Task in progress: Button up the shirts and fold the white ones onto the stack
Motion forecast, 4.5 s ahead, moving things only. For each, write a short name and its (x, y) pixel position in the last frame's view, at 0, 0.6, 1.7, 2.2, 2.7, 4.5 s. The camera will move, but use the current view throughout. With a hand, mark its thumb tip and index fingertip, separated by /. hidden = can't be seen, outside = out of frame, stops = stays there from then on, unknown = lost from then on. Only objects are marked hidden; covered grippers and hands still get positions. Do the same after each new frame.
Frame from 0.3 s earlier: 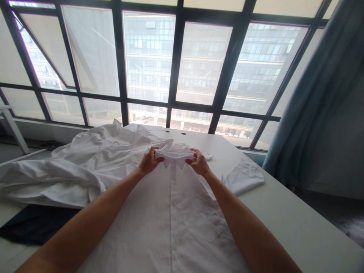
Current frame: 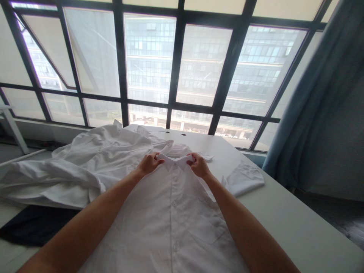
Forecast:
white button-up shirt: (173, 216) (173, 219) (171, 209) (172, 207) (177, 210) (173, 231)
left hand: (163, 161)/(161, 156) (153, 172)/(147, 173) (161, 185)/(166, 176) (164, 189)/(168, 183) (190, 218)/(191, 196) (149, 205)/(156, 206)
right hand: (188, 162)/(186, 156) (196, 173)/(196, 170) unknown

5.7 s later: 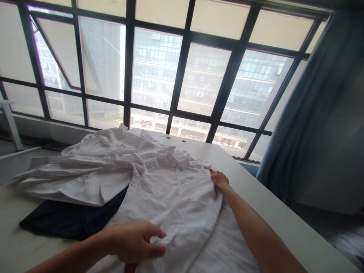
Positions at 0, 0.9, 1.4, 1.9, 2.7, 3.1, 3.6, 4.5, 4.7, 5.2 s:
white button-up shirt: (173, 211) (177, 214) (178, 213) (181, 217) (184, 223) (186, 213) (185, 216) (175, 231) (175, 235) (176, 239)
left hand: (165, 250)/(164, 246) outside/(178, 233) (181, 264)/(185, 230) outside/(191, 245) (208, 177)/(213, 177) (208, 171)/(208, 173) (215, 182)/(213, 179) unknown
right hand: (210, 170)/(211, 175) (208, 172)/(211, 175) (205, 171)/(206, 171) (213, 177)/(213, 176) (225, 185)/(229, 196) (227, 188)/(227, 193) (221, 187)/(218, 182) (207, 198)/(206, 193) (208, 200)/(206, 193) (215, 186)/(207, 188)

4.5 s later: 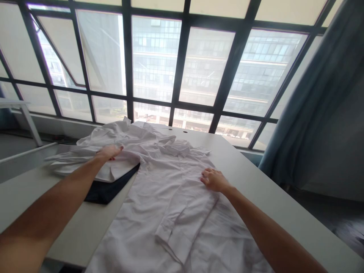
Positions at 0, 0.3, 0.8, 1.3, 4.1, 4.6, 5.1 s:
white button-up shirt: (173, 203) (174, 206) (173, 207) (175, 207) (177, 198) (175, 193) (174, 190)
right hand: (202, 178)/(202, 174) (202, 179)/(201, 175) (208, 167)/(201, 170) (203, 166)/(205, 168) (209, 205)/(206, 193) (213, 217)/(208, 210) (202, 203)/(198, 189)

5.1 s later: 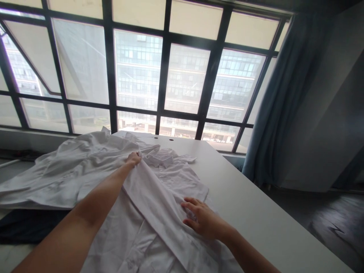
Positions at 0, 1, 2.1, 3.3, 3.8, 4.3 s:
white button-up shirt: (155, 209) (152, 228) (153, 227) (157, 213) (158, 216) (159, 212)
left hand: (141, 157)/(139, 157) (136, 237)/(130, 233) (147, 244)/(154, 228) (142, 178)/(140, 171) (140, 176)/(140, 169) (136, 177)/(136, 169)
right hand: (184, 222)/(180, 205) (174, 212)/(184, 221) (184, 216)/(185, 210) (184, 174)/(186, 169) (188, 174)/(191, 170) (189, 174)/(192, 170)

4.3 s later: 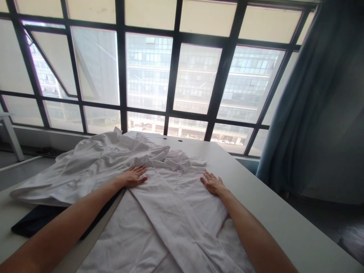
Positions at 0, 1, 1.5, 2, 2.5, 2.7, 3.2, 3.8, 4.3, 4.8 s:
white button-up shirt: (171, 216) (172, 203) (174, 200) (174, 191) (173, 203) (173, 203) (175, 208) (187, 211) (177, 209) (177, 210)
left hand: (147, 178)/(147, 169) (156, 161)/(156, 161) (157, 146)/(157, 146) (160, 150)/(157, 143) (137, 189)/(136, 179) (126, 200)/(125, 190) (116, 210)/(117, 206) (177, 236)/(177, 227) (164, 226)/(172, 211) (168, 237)/(175, 213)
right hand: (201, 178)/(204, 173) (202, 170)/(201, 166) (207, 156)/(206, 156) (197, 162)/(202, 157) (212, 193)/(214, 188) (218, 202)/(223, 198) (222, 210)/(223, 209) (218, 214)/(215, 210) (184, 225)/(180, 217) (186, 244)/(183, 225)

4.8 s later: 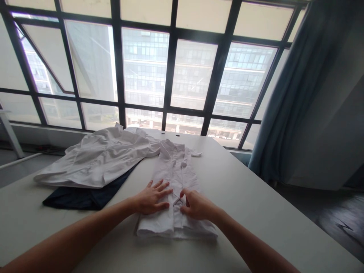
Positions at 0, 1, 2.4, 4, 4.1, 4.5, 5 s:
left hand: (168, 206)/(174, 190) (169, 198)/(172, 184) unknown
right hand: (182, 209)/(180, 198) (180, 198)/(181, 186) (181, 209)/(180, 195) (177, 207)/(172, 193) (176, 207)/(172, 193) (175, 209)/(167, 197) (172, 219)/(165, 198)

